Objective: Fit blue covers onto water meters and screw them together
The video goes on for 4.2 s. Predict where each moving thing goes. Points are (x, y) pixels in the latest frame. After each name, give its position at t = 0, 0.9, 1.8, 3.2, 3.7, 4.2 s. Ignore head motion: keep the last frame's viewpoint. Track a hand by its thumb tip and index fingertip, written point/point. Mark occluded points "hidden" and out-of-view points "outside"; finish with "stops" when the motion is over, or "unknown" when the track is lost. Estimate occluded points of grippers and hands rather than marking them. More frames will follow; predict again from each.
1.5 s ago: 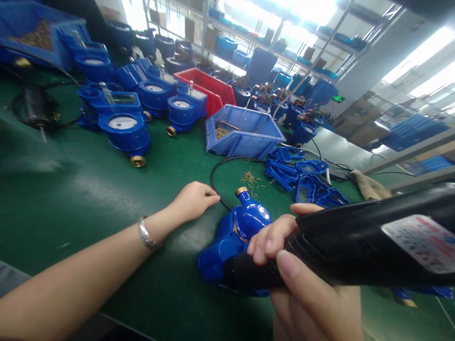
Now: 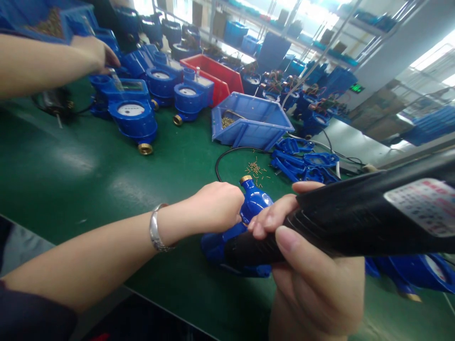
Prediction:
black electric screwdriver: (345, 218) (375, 224) (336, 183) (300, 184) (329, 241) (342, 264)
blue water meter with brass fittings: (238, 232) (238, 232) (243, 232) (235, 231) (246, 238) (235, 220)
small brass screw: (236, 191) (240, 219) hidden hidden hidden hidden
left hand: (239, 214)/(230, 221) (238, 216)/(232, 222) (234, 234)/(244, 218) (239, 240)/(242, 219) (236, 238)/(237, 222) (217, 212)/(201, 197)
right hand: (278, 228)/(301, 189) (437, 193)/outside (329, 165)/(351, 147) (277, 183)/(297, 173) unknown

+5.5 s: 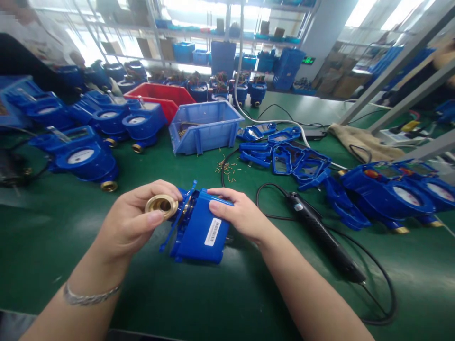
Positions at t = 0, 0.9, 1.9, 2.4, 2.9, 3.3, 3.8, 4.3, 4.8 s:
blue water meter with brass fittings: (198, 224) (208, 221) (210, 217) (207, 222) (222, 219) (205, 215) (218, 216) (218, 212) (217, 211)
left hand: (170, 207)/(176, 198) (218, 223)/(216, 214) (179, 231)/(165, 212) (181, 244)/(169, 220) (207, 230)/(214, 206) (204, 208)/(211, 203) (205, 207)/(213, 209) (210, 253)/(224, 216) (206, 259)/(227, 223)
right hand: (205, 203)/(204, 192) (220, 201)/(214, 198) (242, 205)/(227, 195) (240, 205)/(226, 197) unknown

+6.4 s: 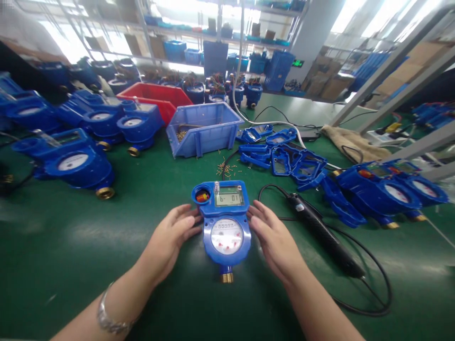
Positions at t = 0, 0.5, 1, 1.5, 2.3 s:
blue water meter with brass fittings: (225, 223) (228, 223) (228, 228) (249, 277) (257, 272)
left hand: (198, 215)/(198, 206) (226, 199)/(223, 191) (226, 223)/(213, 187) (245, 310)/(214, 262) (244, 292)/(228, 250)
right hand: (250, 217)/(250, 201) (236, 184)/(227, 188) (248, 195)/(240, 181) (305, 298)/(259, 223) (301, 260)/(267, 213)

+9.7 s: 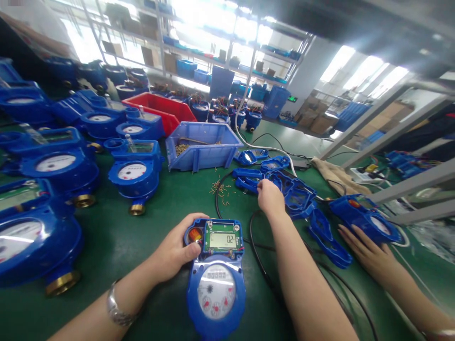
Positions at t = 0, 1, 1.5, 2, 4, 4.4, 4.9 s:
blue water meter with brass fittings: (217, 275) (244, 320) (244, 320) (244, 320) (244, 320) (219, 280) (214, 276)
blue plastic cover with window: (274, 182) (260, 216) (257, 247) (286, 241) (327, 223) (308, 219) (231, 223)
left hand: (201, 242)/(207, 219) (277, 258)/(254, 162) (248, 206)/(240, 179) (323, 339)/(282, 218) unknown
right hand: (254, 188)/(257, 185) (259, 224)/(244, 223) (282, 215)/(242, 218) (299, 218)/(272, 211) (378, 214)/(313, 198) (338, 241)/(291, 200) (227, 244)/(232, 201)

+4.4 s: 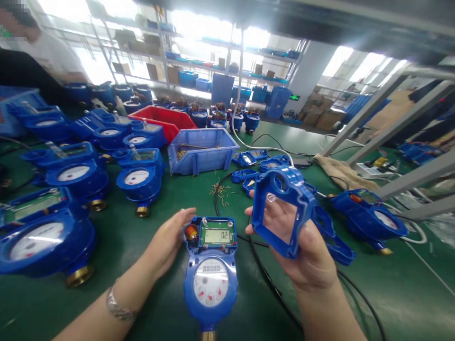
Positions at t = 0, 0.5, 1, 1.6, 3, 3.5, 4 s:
blue water meter with brass fittings: (210, 270) (206, 266) (208, 259) (205, 272) (205, 255) (206, 257) (202, 267)
blue plastic cover with window: (282, 208) (220, 217) (207, 260) (208, 236) (217, 270) (217, 269) (207, 229)
left hand: (187, 206)/(196, 209) (196, 231)/(207, 219) (199, 231)/(206, 220) (188, 219)/(203, 221) (190, 220)/(204, 219) (191, 220)/(205, 219) (177, 214)/(205, 218)
right hand: (302, 224)/(270, 193) (217, 237)/(220, 198) (209, 288)/(205, 241) (210, 255)/(204, 217) (223, 263)/(206, 249) (222, 265)/(208, 249) (213, 242)/(207, 205)

